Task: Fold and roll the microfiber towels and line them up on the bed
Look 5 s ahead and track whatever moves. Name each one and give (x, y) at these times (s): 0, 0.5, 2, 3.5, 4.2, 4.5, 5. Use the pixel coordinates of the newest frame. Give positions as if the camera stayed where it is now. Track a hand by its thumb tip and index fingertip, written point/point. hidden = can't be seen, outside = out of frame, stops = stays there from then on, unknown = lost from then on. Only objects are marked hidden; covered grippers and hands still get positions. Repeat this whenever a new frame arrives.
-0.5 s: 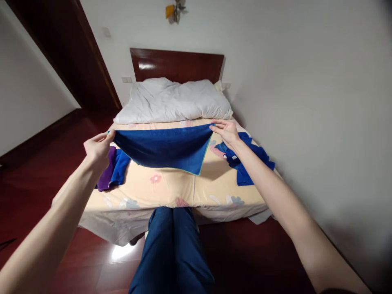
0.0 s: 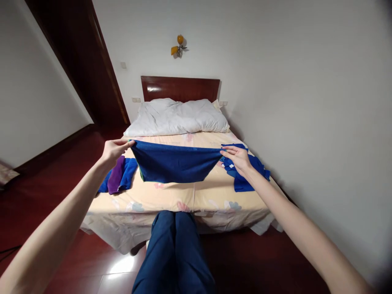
blue microfiber towel with green trim: (176, 162) (177, 182) (175, 183) (178, 188) (175, 183) stops
left hand: (137, 141)/(131, 143) (144, 158)/(140, 161) (148, 197)/(146, 197) (160, 168)/(160, 166) (171, 194)/(173, 185) (160, 203)/(162, 196) (152, 206)/(156, 202)
right hand: (220, 152)/(223, 149) (217, 165)/(219, 162) (204, 194)/(211, 199) (194, 167)/(195, 165) (192, 193)/(191, 184) (200, 195)/(198, 186) (205, 206)/(203, 197)

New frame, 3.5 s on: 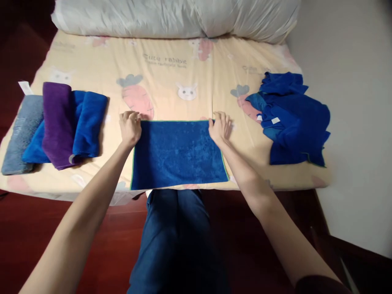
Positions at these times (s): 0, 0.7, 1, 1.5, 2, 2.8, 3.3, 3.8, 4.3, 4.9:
left hand: (143, 119)/(143, 115) (168, 171)/(170, 155) (150, 186)/(153, 171) (138, 190)/(143, 182) (138, 183)/(142, 180) (142, 183)/(146, 178) (136, 175)/(137, 178) (134, 172)/(131, 181) (135, 174)/(133, 175) (134, 173)/(133, 173)
right hand: (209, 119)/(209, 115) (203, 168)/(201, 153) (215, 170)/(213, 156) (222, 188)/(221, 175) (227, 182)/(219, 175) (230, 176)/(220, 169) (227, 168)/(225, 168) (227, 166)/(228, 174) (226, 167)/(225, 169) (225, 166)/(224, 168)

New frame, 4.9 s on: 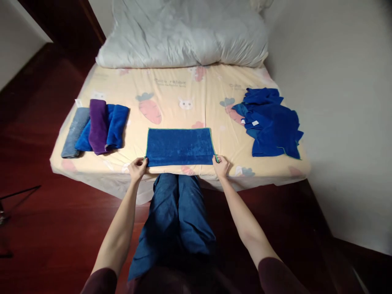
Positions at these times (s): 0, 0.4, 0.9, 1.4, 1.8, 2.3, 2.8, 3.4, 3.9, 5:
left hand: (147, 158)/(145, 160) (145, 157)/(142, 156) (146, 160)/(149, 159) (149, 167)/(150, 158) (145, 166)/(149, 158) (144, 162)/(146, 159) (144, 159)/(144, 163) (144, 160)/(141, 160) (145, 160)/(142, 161) (150, 165)/(151, 160)
right hand: (215, 156)/(215, 158) (217, 156)/(216, 158) (218, 157)/(212, 156) (212, 162)/(212, 154) (214, 164)/(209, 157) (216, 161)/(212, 157) (215, 156)/(215, 160) (215, 156)/(214, 160) (214, 157)/(215, 159) (214, 160)/(210, 156)

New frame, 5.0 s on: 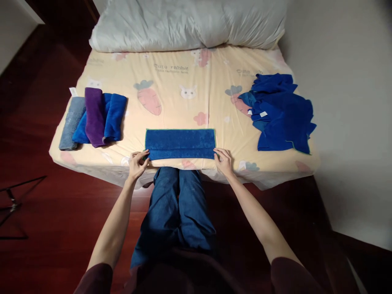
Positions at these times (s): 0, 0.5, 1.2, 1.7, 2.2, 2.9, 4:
left hand: (149, 159)/(150, 153) (145, 158)/(149, 152) (143, 153)/(142, 152) (143, 152)/(141, 150) (145, 153)/(140, 148) (146, 159)/(150, 148) (145, 143)/(145, 143)

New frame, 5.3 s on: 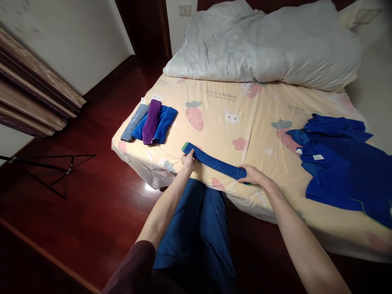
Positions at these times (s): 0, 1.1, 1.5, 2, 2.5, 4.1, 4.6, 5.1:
blue microfiber towel with green trim: (214, 163) (150, 118) (150, 117) (142, 116) (149, 120) (150, 125) stops
blue microfiber towel with green trim: (354, 171) (354, 171) (354, 171) (354, 171) (354, 171) (349, 165) (230, 188) (224, 191)
left hand: (195, 147)/(192, 150) (138, 99)/(139, 99) (145, 99)/(140, 101) (119, 89)/(87, 66) (155, 142)/(155, 138) unknown
right hand: (238, 181)/(236, 169) (138, 143)/(146, 137) (141, 141)/(147, 136) (150, 141)/(171, 122) (203, 180)/(212, 168) (379, 193)/(363, 186) (200, 237)/(196, 236) (191, 240)/(189, 230)

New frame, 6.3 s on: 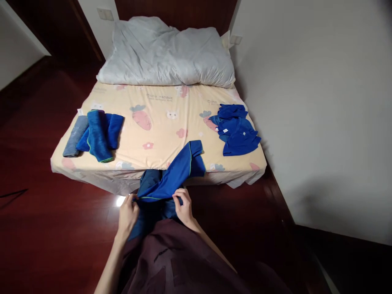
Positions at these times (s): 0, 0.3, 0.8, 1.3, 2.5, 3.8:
blue microfiber towel with green trim: (175, 174) (160, 183) (160, 185) (157, 187) (124, 226) (129, 218)
left hand: (134, 202)/(138, 200) (102, 218)/(102, 211) (130, 219)/(133, 208) (148, 206)/(153, 205) (56, 239)/(46, 244) (45, 236)/(48, 229)
right hand: (176, 196)/(173, 197) (157, 200)/(152, 204) (179, 185)/(174, 179) (175, 180)/(170, 177) (187, 210)/(187, 211) (202, 188)/(201, 186)

